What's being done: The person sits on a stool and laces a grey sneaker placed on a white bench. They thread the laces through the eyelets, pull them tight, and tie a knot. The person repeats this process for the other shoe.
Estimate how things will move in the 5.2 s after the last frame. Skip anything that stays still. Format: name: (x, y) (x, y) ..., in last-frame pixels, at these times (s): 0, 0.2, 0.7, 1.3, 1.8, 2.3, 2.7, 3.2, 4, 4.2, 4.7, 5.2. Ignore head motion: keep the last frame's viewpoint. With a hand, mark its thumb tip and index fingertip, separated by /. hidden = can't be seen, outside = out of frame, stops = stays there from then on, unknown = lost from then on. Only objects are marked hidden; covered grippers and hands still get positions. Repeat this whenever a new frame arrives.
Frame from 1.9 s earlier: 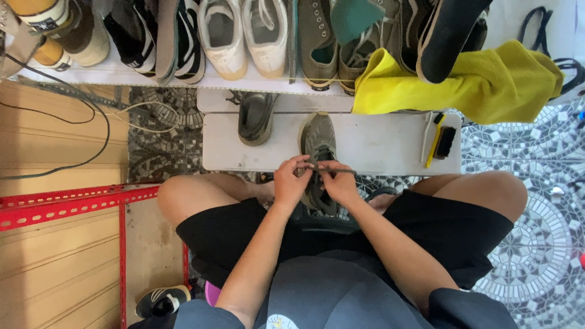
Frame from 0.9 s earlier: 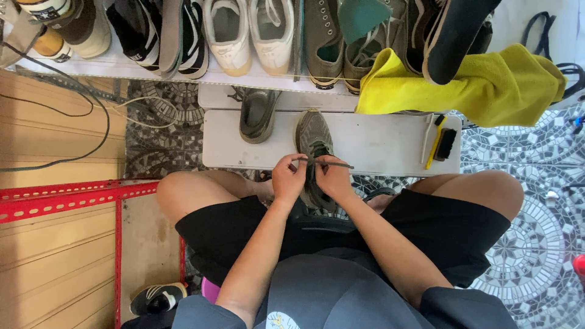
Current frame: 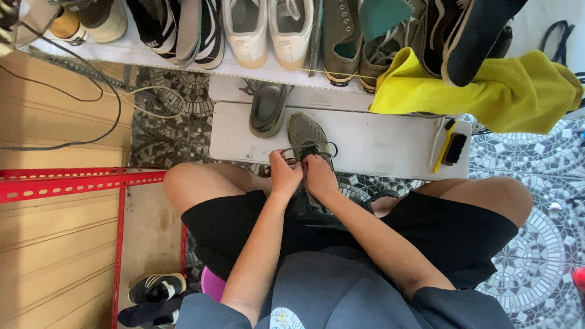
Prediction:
grey sneaker: (310, 154) (311, 153) (310, 151) (312, 151) (316, 152) (316, 152) (315, 151) (315, 152) (322, 149) stops
dark grey shoelace: (308, 150) (308, 149) (307, 148) (307, 150) (312, 148) (312, 147) (312, 144) (305, 144) (313, 139) (313, 138) (315, 139) (323, 143)
left hand: (297, 162)/(286, 156) (297, 164)/(284, 156) (301, 159)/(287, 149) (301, 161)/(287, 146) (302, 158)/(294, 144) (303, 147)/(300, 145) (300, 135)/(293, 143) (295, 142)/(288, 137) (309, 156)/(300, 147) (309, 148)/(302, 147) (310, 147)/(305, 144) (306, 142)/(300, 146)
right hand: (306, 166)/(305, 163) (306, 164)/(305, 154) (305, 161)/(305, 161) (311, 160)/(312, 164) (316, 163)/(320, 167) (312, 165)/(314, 165) (312, 163)/(313, 163) (315, 157)/(313, 156) (329, 146)/(325, 153) (325, 143)/(323, 152) (316, 144)/(317, 151) (330, 156)/(330, 161)

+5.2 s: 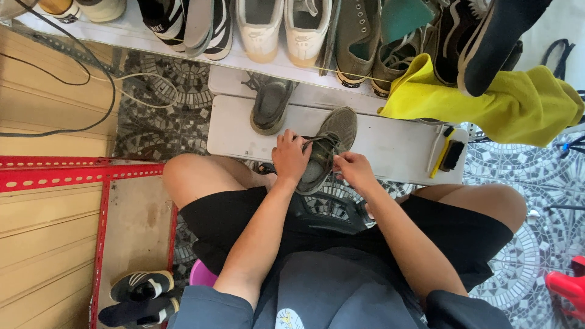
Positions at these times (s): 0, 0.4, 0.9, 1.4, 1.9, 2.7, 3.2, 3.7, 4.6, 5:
dark grey shoelace: (326, 144) (333, 153) (340, 165) (352, 176) (361, 205) (362, 209) (324, 147) (326, 155) (321, 141) (321, 143)
left hand: (310, 143)/(303, 146) (312, 146)/(300, 150) (309, 144)/(302, 148) (311, 145)/(306, 144) (310, 146)/(314, 136) (313, 148)/(312, 144) stops
right hand: (333, 158)/(332, 163) (356, 176)/(355, 185) (389, 209)/(387, 220) (428, 241)/(431, 258) (421, 291)/(441, 307) (408, 283)/(438, 298) (334, 151)/(336, 148) (335, 177)/(338, 186) (329, 141)/(330, 142) (328, 143)/(330, 149)

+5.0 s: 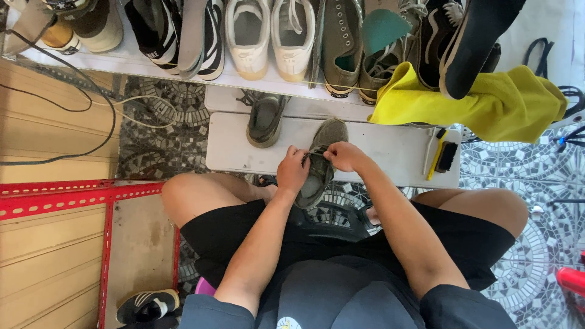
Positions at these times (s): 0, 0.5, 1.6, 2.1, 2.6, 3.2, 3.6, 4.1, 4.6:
dark grey shoelace: (318, 153) (315, 153) (325, 163) (325, 155) (325, 157) (325, 154) stops
left hand: (307, 158)/(307, 154) (310, 161)/(310, 156) (309, 159)/(311, 155) (325, 154)/(322, 152) (326, 154)/(326, 155) (322, 149)/(322, 147) (314, 171)/(307, 147) (308, 175)/(310, 148) (308, 172)/(307, 148)
right hand: (324, 152)/(327, 158) (320, 145)/(332, 164) (335, 185)/(335, 193) (317, 182)/(343, 156) (321, 176)/(343, 155) (326, 171)/(344, 150) (321, 164)/(325, 159) (314, 159)/(314, 164) (320, 165)/(322, 170)

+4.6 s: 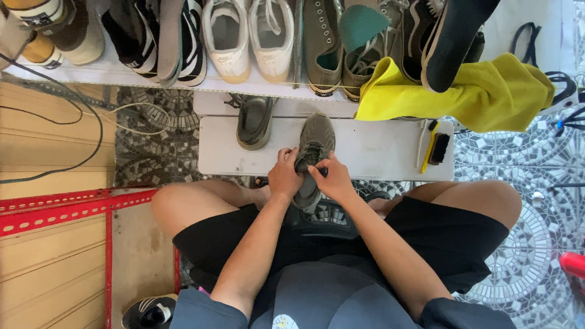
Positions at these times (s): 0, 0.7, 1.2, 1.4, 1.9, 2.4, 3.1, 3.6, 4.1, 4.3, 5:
left hand: (299, 173)/(297, 148) (302, 175)/(302, 168) (301, 173)/(302, 162) (301, 172)/(303, 155) (301, 166)/(301, 150) (305, 173)/(307, 164) (297, 169)/(301, 159) (300, 171)/(300, 155) (300, 170)/(307, 151) (301, 170)/(310, 152) (311, 167)/(313, 157)
right hand: (310, 166)/(313, 170) (325, 157)/(334, 149) (320, 164)/(324, 164) (322, 164)/(323, 167) (328, 174)/(327, 179) (327, 167)/(328, 169) (318, 174)/(321, 178) (326, 163)/(326, 166) (325, 157)/(326, 155) (326, 161)/(328, 160) (330, 161)/(331, 161)

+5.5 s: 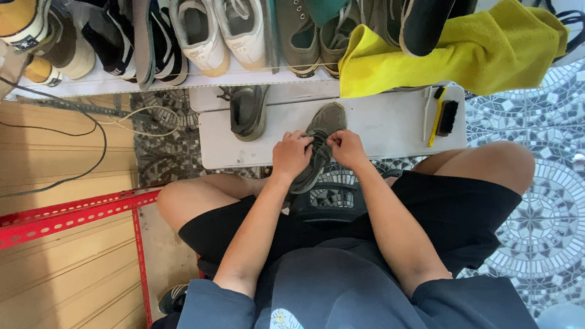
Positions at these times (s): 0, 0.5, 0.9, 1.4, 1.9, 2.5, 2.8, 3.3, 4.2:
left hand: (311, 146)/(313, 141) (312, 141)/(311, 141) (315, 141)/(313, 141) (313, 140)/(312, 142) (305, 142)/(299, 133) (296, 159)/(300, 138) (297, 160)/(301, 138) (295, 159)/(301, 136) (295, 155)/(302, 142)

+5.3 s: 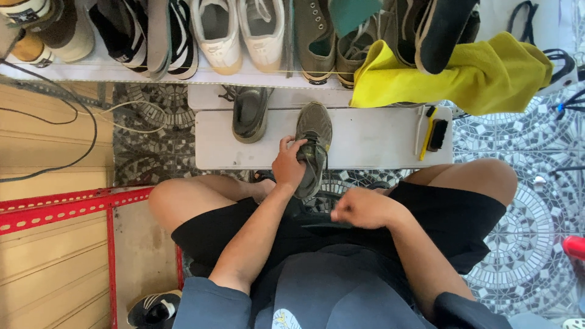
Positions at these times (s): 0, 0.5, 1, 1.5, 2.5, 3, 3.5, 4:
grey sneaker: (312, 151) (311, 148) (312, 149) (314, 149) (315, 151) (314, 150) (317, 149) (325, 150)
dark grey shoelace: (314, 146) (312, 142) (319, 147) (314, 144) (329, 147) (351, 145) (347, 143) (333, 149)
left hand: (299, 162)/(306, 142) (301, 160)/(304, 140) (301, 160)/(308, 148) (303, 163)/(306, 149) (306, 145)/(306, 141) (287, 135)/(298, 129) (306, 155)/(306, 156) (274, 104)/(277, 110)
right hand: (337, 212)/(340, 221) (318, 145)/(321, 143) (353, 137)/(348, 147) (319, 150)/(322, 153) (364, 151)/(362, 161) (415, 142)/(414, 155) (413, 143)/(415, 152) (396, 155)/(393, 161)

